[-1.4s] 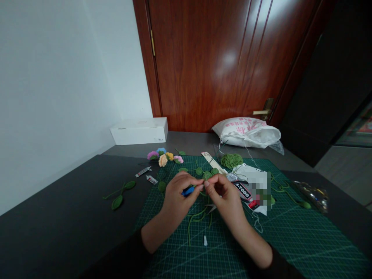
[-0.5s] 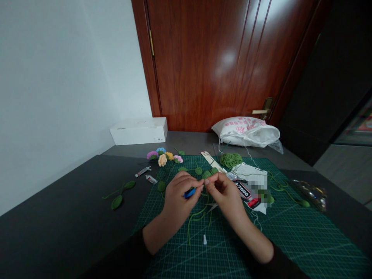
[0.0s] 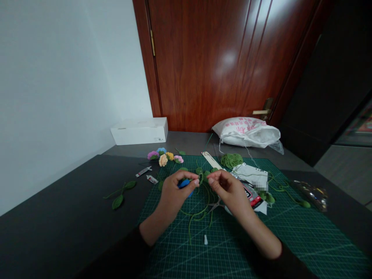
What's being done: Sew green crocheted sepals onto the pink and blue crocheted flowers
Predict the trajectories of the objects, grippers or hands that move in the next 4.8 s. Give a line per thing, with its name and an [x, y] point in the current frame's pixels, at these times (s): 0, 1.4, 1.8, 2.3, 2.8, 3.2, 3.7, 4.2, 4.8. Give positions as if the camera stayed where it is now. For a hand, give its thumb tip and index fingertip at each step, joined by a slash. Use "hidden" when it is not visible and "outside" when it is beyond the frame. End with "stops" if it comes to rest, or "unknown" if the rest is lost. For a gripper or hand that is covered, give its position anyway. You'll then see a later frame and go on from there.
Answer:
blue crocheted flower with green sepal and wire stem: [185, 185] [184, 184] [184, 184] [185, 186] [188, 187] [189, 188] [189, 189] [189, 189] [192, 191]
left hand: [198, 181]/[198, 179] [195, 179]/[195, 177] [196, 179]/[195, 177] [198, 182]/[197, 180] [201, 184]/[200, 182] [202, 185]/[200, 183] [202, 186]/[201, 183] [203, 186]/[200, 184] [205, 189]/[202, 186]

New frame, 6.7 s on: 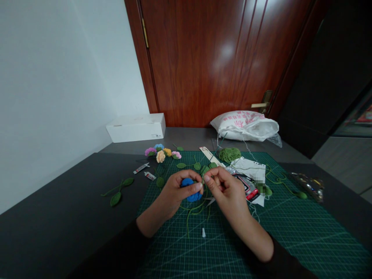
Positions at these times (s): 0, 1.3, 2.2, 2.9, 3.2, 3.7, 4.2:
left hand: [203, 187]/[202, 185] [201, 187]/[200, 185] [205, 192]/[202, 194] [204, 188]/[199, 182] stops
right hand: [205, 177]/[205, 182] [203, 177]/[204, 183] [199, 183]/[199, 180] [204, 179]/[204, 179] [203, 178]/[204, 181] [230, 160]/[230, 160] [204, 185]/[202, 190]

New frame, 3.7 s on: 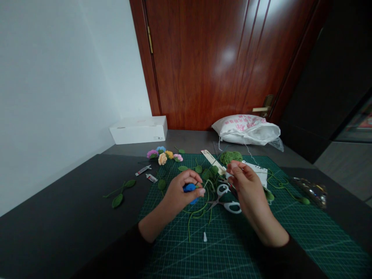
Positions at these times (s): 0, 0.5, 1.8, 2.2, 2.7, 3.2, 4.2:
blue crocheted flower with green sepal and wire stem: [191, 191] [192, 192] hidden [195, 183] stops
right hand: [233, 163]/[233, 164] [208, 187]/[205, 193] [207, 182]/[206, 187] [210, 179]/[207, 184] [215, 180]/[210, 182] [220, 183]/[210, 182] [210, 185]/[205, 189]

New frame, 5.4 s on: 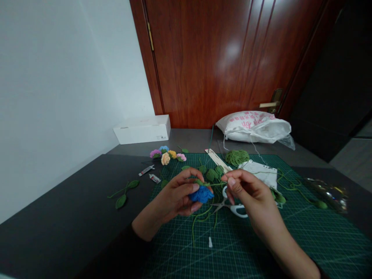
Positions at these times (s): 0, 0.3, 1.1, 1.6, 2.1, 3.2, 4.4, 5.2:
blue crocheted flower with green sepal and wire stem: [201, 192] [204, 193] [200, 178] [202, 186] [196, 181] [197, 178] [197, 179] [199, 186]
silver yarn needle: [224, 174] [224, 170] [204, 181] [204, 181] [209, 183] [207, 185] [207, 185] [203, 186]
left hand: [201, 186]/[201, 181] [201, 186]/[201, 183] [205, 186]/[198, 178] [206, 187]/[197, 178] [196, 181]/[192, 178] [192, 181]/[190, 186] [196, 184]/[194, 186] [196, 179]/[194, 183]
right hand: [227, 178]/[222, 180] [229, 177]/[223, 179] [209, 189]/[205, 192] [212, 186]/[208, 190] [222, 190]/[213, 188] [224, 197]/[212, 189] [222, 194]/[213, 189] [211, 187]/[208, 194]

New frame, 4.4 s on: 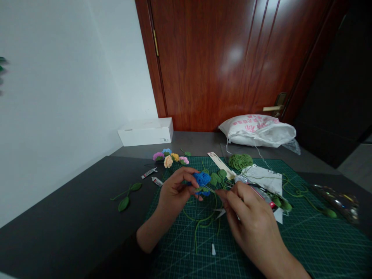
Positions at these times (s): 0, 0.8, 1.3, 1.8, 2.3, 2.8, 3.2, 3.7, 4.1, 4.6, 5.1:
blue crocheted flower with green sepal and wire stem: [201, 184] [203, 191] [205, 192] [212, 205] [215, 210] [211, 205] [211, 203] [212, 204] [209, 198] [201, 188] [198, 186]
silver yarn needle: [211, 190] [207, 191] [210, 194] [220, 186] [231, 178] [239, 174] [246, 171] [254, 167] [260, 169] [239, 179] [215, 189]
left hand: [199, 189]/[198, 190] [200, 184]/[197, 187] [202, 187]/[198, 190] [213, 198]/[205, 197] [220, 201]/[212, 200] [210, 199]/[215, 197] [219, 212]/[215, 196] [219, 218]/[216, 204] [215, 211]/[214, 202] [207, 200]/[203, 188] [204, 197]/[197, 185]
right hand: [226, 200]/[217, 194] [215, 192]/[212, 199] [210, 194]/[212, 204] [215, 193]/[212, 191] [232, 175]/[228, 192] [227, 180]/[220, 186] [232, 178]/[227, 188] [248, 171]/[248, 186] [255, 169]/[249, 180] [228, 185]/[227, 186] [225, 196]/[225, 204]

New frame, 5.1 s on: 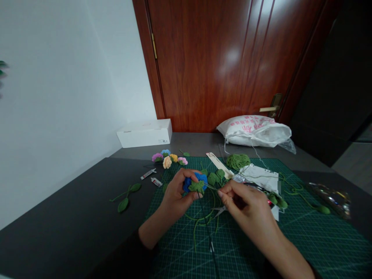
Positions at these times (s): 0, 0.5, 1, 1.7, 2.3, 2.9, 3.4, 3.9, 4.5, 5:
blue crocheted flower with green sepal and wire stem: [196, 184] [195, 184] [196, 184] [199, 185] [204, 192] [203, 196] stops
left hand: [202, 195]/[195, 184] [201, 192]/[195, 183] [201, 192]/[197, 186] [202, 193]/[200, 188] [208, 205]/[207, 201] [205, 211]/[202, 196] [206, 210]/[199, 197] [203, 209]/[197, 194] [204, 209]/[202, 194] [204, 210]/[200, 194]
right hand: [222, 194]/[222, 201] [220, 197]/[223, 207] [218, 198]/[222, 209] [219, 197]/[219, 206] [225, 189]/[223, 193] [220, 190]/[221, 200] [220, 191]/[219, 201] [219, 191]/[219, 201] [226, 194]/[226, 202] [221, 191]/[222, 202]

